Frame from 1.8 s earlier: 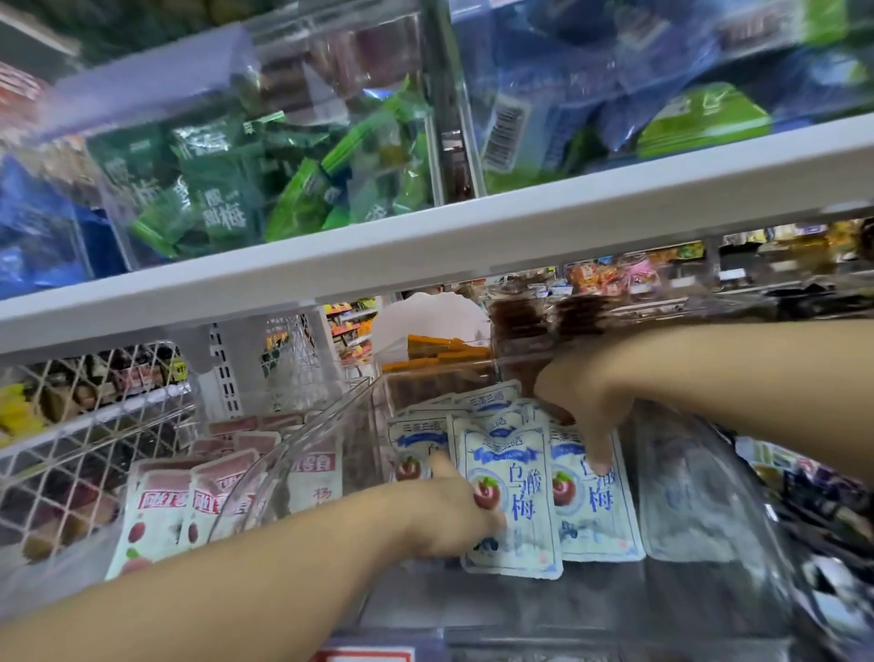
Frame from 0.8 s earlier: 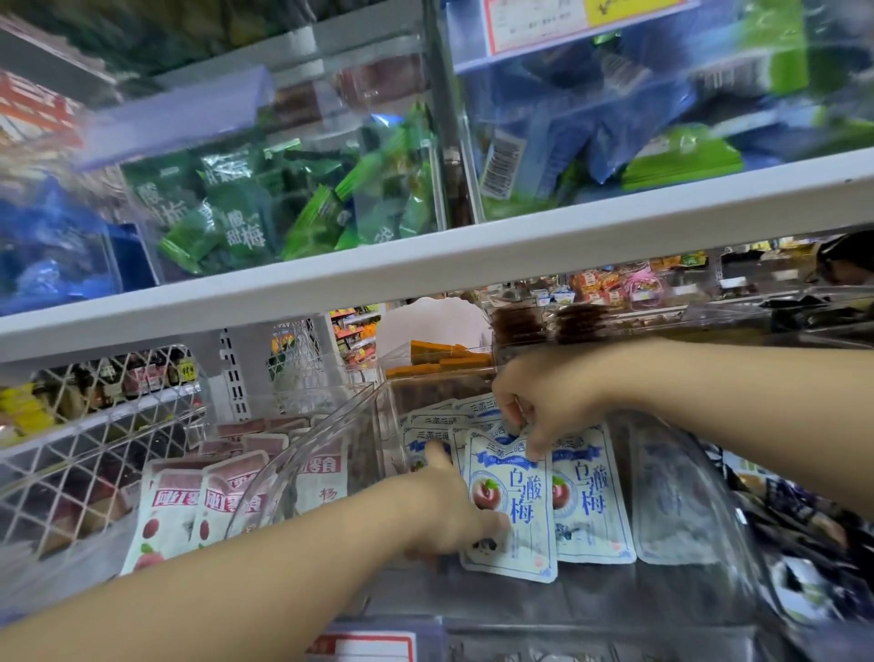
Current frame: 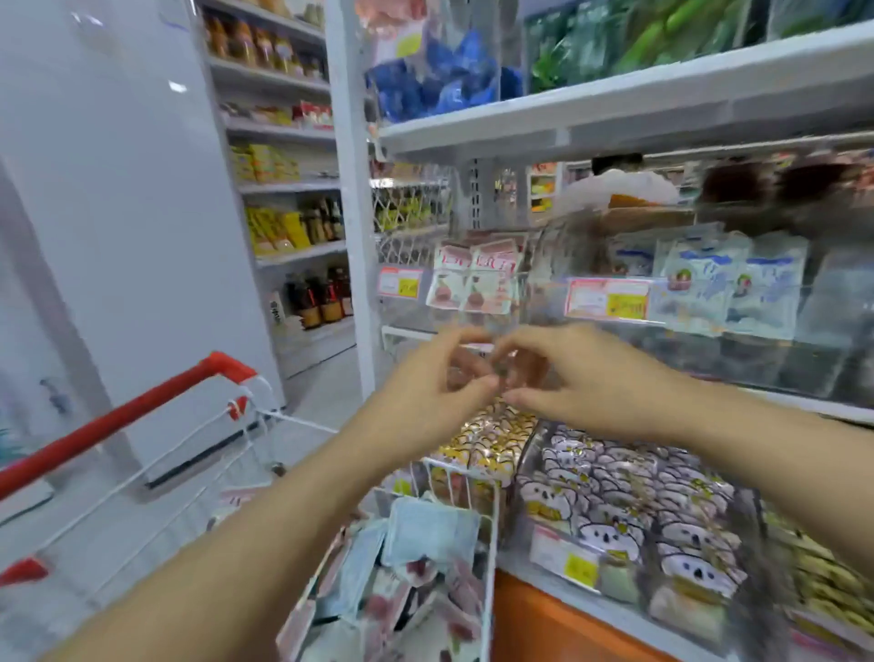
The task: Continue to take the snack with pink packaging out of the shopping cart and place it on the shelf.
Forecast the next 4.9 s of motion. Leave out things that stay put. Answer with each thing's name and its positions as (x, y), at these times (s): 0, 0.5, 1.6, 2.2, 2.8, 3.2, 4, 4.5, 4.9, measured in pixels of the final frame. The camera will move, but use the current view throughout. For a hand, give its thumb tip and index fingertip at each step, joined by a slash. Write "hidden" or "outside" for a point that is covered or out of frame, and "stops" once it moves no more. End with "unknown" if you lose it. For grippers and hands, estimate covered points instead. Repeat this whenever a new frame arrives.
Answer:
pink bayberry snack packet: hidden outside (376, 535) (348, 561) (323, 538) (320, 527) (232, 504) (261, 495) (329, 488)
pink bayberry snack packet: hidden hidden (428, 656) (428, 656) (412, 627) (361, 517) (284, 493) (306, 498) (352, 463)
pink bayberry snack packet: hidden hidden (340, 636) (340, 636) (340, 636) (340, 636) outside (356, 500) (373, 491)
left hand: (493, 382)/(496, 341) (350, 579)/(357, 545) (375, 509)/(377, 500) (325, 534)/(348, 526) (326, 533)/(327, 529) (359, 519)/(357, 500) (297, 498)/(273, 484) (319, 499)/(280, 466) (361, 491)/(351, 428)
right hand: (502, 401)/(488, 370) (442, 591)/(436, 560) (392, 473)/(379, 474) (415, 546)/(392, 547) (427, 640)/(412, 605) (363, 494)/(377, 478) outside/(357, 639) (406, 506)/(385, 453) (396, 486)/(402, 438)

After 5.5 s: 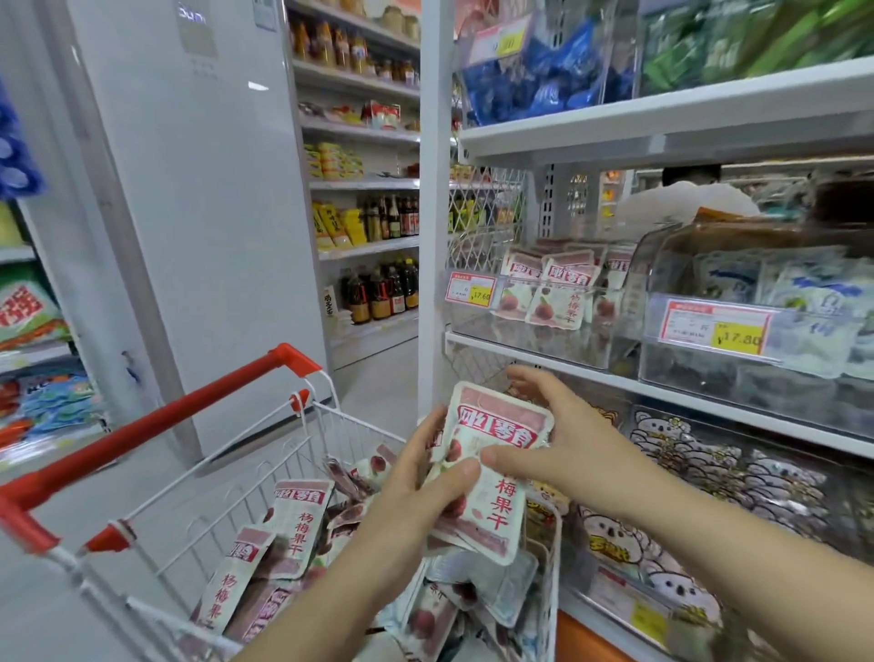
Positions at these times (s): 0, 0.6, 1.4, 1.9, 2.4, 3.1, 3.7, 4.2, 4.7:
pink bayberry snack packet: (456, 327) (504, 188) hidden hidden hidden hidden hidden hidden hidden
pink bayberry snack packet: (489, 471) (543, 186) (602, 278) (604, 277) (604, 282) (602, 283) (600, 287) (593, 300) (593, 300)
left hand: (483, 473)/(456, 408) (546, 200)/(536, 194) (603, 304)/(568, 296) (588, 315)/(588, 301) (598, 324)/(573, 335) (601, 314)/(566, 313) (604, 306)/(579, 322) (560, 255)/(561, 236) (418, 458)/(426, 435)
right hand: (476, 465)/(492, 376) (546, 199)/(543, 199) (602, 282)/(618, 264) (611, 273)/(607, 270) (609, 270)/(607, 266) (617, 263)/(614, 263) (605, 258)/(606, 255) (551, 249)/(542, 230) (439, 475)/(425, 451)

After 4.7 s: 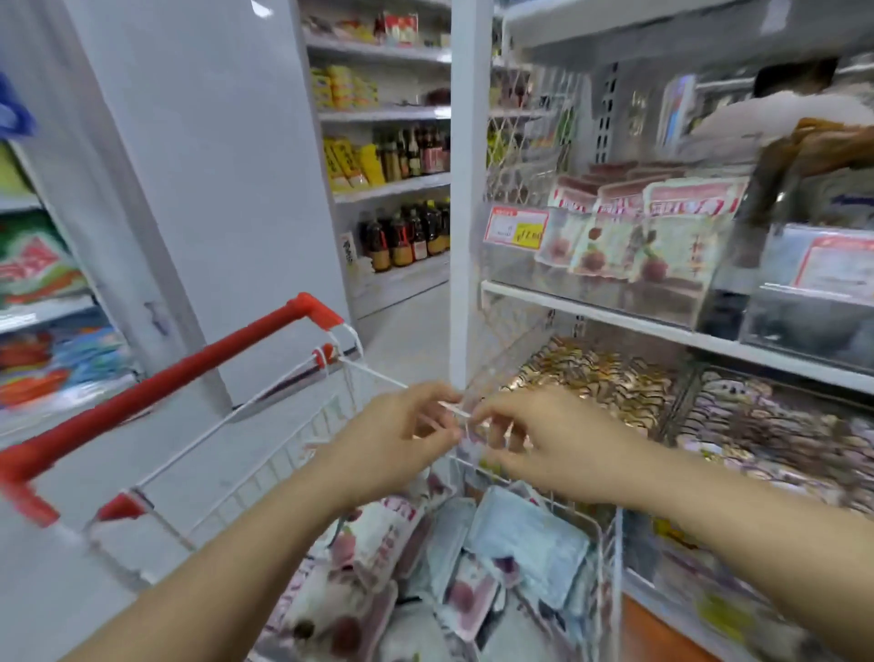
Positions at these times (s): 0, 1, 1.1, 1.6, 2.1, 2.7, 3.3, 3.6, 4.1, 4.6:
pink bayberry snack packet: (378, 538) (386, 553) (400, 547) (322, 466) (296, 464) (307, 464) (243, 452) (263, 451) (295, 465) hidden
pink bayberry snack packet: hidden (409, 439) (409, 439) (409, 439) (413, 463) (368, 486) (316, 461) (331, 469) (334, 472) hidden
pink bayberry snack packet: hidden (344, 506) (344, 506) (344, 506) (344, 506) (384, 497) (401, 493) (421, 442) (370, 480) (406, 477)
left hand: (454, 435)/(463, 407) (379, 526)/(393, 501) (392, 531)/(394, 474) (341, 470)/(340, 465) (316, 464)/(305, 460) (368, 479)/(370, 460) (322, 455)/(284, 447) (336, 467)/(301, 451) (365, 481)/(343, 464) (448, 466)/(417, 415)
right hand: (481, 456)/(463, 427) (413, 517)/(417, 516) (423, 511)/(425, 500) (423, 468)/(417, 454) (441, 445)/(444, 454) (403, 516)/(398, 514) (445, 498)/(424, 492) (440, 453)/(436, 441) (398, 478)/(364, 470) (410, 480)/(429, 362)

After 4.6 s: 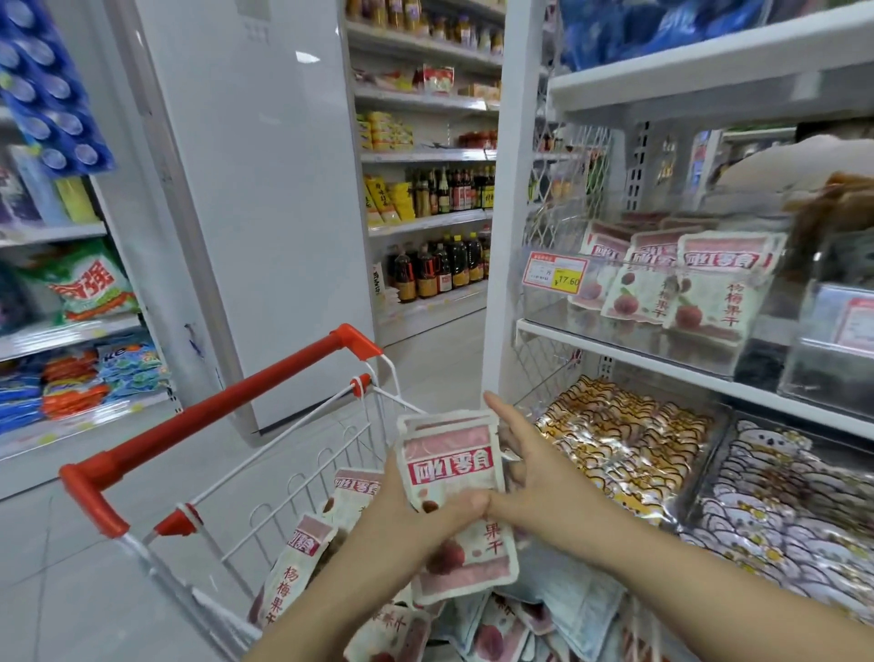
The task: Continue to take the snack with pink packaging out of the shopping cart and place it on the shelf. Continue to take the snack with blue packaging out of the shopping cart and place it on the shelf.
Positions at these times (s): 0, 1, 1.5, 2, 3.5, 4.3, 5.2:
pink bayberry snack packet: (457, 505) (680, 164) (683, 280) (702, 289) (705, 302) stops
blue and white plum snack packet: (574, 598) hidden hidden hidden hidden (570, 605) (547, 537)
left hand: (492, 497)/(458, 446) (670, 205)/(648, 142) (670, 284)/(648, 286) (673, 299)/(651, 300) (690, 260)/(654, 241) (438, 525)/(446, 490) (448, 539)/(460, 512)
right hand: (454, 509)/(472, 395) (678, 185)/(706, 113) (717, 290)/(707, 241) (741, 258)/(707, 232) (705, 215)/(704, 218) (502, 572)/(482, 536) (551, 516)/(543, 503)

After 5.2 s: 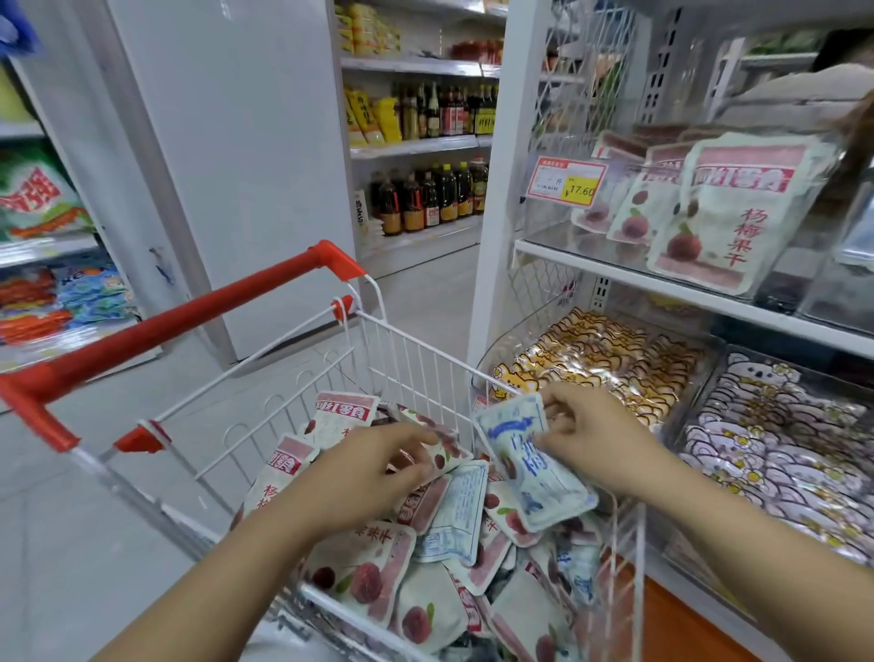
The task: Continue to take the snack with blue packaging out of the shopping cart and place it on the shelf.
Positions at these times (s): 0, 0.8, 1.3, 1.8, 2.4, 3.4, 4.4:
blue and white plum snack packet: (535, 461) (465, 447) (395, 403) (391, 409) (410, 442) (410, 410) hidden
blue and white plum snack packet: (456, 513) (456, 513) (456, 513) (492, 490) (495, 440) (506, 399) outside
left hand: (433, 463)/(445, 438) (461, 452)/(476, 431) (397, 396)/(388, 384) (396, 406)/(396, 395) (419, 414)/(451, 427) (417, 382)/(441, 387) (767, 288)/(787, 197)
right hand: (538, 442)/(532, 429) (486, 401)/(501, 405) (479, 481)/(494, 461) (495, 468)/(490, 460) (521, 461)/(497, 457) (517, 374)/(516, 353) (791, 248)/(855, 100)

